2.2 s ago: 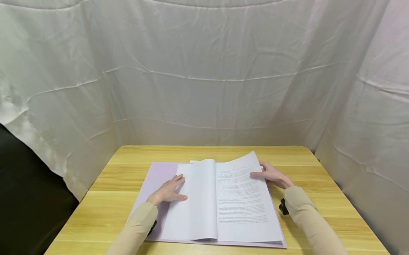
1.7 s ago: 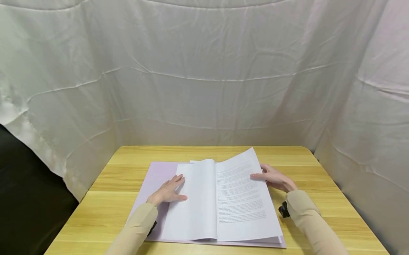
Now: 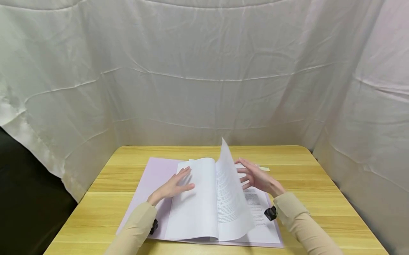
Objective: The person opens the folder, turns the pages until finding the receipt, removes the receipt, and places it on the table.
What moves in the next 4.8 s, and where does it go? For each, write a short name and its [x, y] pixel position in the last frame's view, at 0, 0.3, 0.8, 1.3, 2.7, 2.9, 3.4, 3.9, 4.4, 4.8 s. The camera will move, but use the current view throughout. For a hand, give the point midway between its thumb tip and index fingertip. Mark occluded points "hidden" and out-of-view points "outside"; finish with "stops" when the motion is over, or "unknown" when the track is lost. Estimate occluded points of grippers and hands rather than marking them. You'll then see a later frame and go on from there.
white printed page: [231, 193] [221, 191] [216, 192] [214, 192] [199, 194] [196, 195] [193, 197] stops
left hand: [193, 177] [197, 172] [201, 170] [200, 168] [185, 172] [181, 173] [180, 176] [181, 178] stops
right hand: [236, 163] [234, 162] [232, 162] [230, 163] [240, 170] [241, 172] [245, 172] [248, 171] stops

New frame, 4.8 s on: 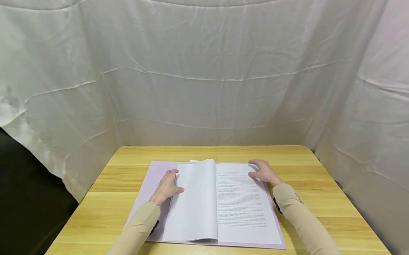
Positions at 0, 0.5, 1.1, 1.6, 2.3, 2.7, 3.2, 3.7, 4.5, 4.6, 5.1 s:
white printed page: [243, 201] [243, 201] [243, 200] [243, 200] [244, 198] [244, 197] [241, 195] [236, 194] [226, 195] [225, 195] [220, 194]
left hand: [182, 180] [184, 182] [185, 183] [185, 183] [187, 183] [187, 180] [190, 176] [198, 173] [212, 169] stops
right hand: [250, 168] [252, 165] [254, 164] [253, 164] [250, 166] [249, 163] [249, 159] [246, 156] [239, 157] stops

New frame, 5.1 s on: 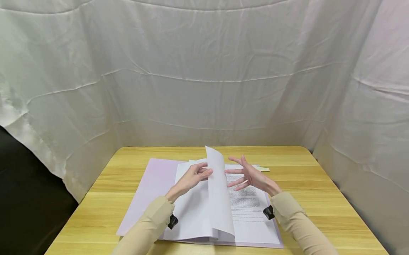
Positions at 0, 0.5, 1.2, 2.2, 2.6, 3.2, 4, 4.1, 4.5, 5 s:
white printed page: [219, 192] [216, 191] [204, 192] [193, 195] [191, 197] stops
left hand: [211, 168] [206, 168] [193, 167] [180, 172] [179, 175] [181, 178] [186, 183] [187, 183] [189, 189] [189, 190]
right hand: [235, 157] [236, 159] [239, 171] [243, 176] [243, 176] [247, 171] [249, 166] stops

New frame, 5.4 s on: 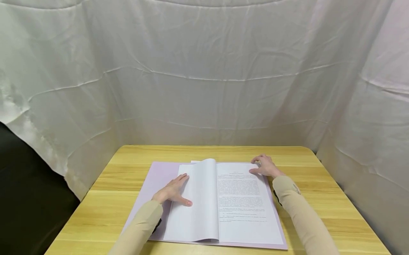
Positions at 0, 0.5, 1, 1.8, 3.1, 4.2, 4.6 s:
white printed page: [245, 202] [244, 201] [245, 201] [245, 200] [244, 195] [230, 193] [226, 194]
left hand: [191, 189] [191, 189] [191, 189] [191, 189] [192, 185] [206, 176] [211, 174]
right hand: [252, 167] [253, 166] [255, 162] [255, 160] [252, 161] [240, 161] [236, 163]

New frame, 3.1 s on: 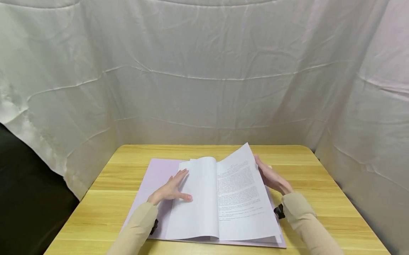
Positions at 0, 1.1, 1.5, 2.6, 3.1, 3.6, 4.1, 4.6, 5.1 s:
white printed page: [243, 193] [229, 192] [225, 192] [207, 191] [197, 195] [195, 198] stops
left hand: [191, 184] [205, 175] [210, 173] [198, 173] [186, 176] [187, 181] [190, 185] [192, 190] [192, 189]
right hand: [250, 160] [239, 160] [235, 162] [241, 171] [248, 176] [246, 179] stops

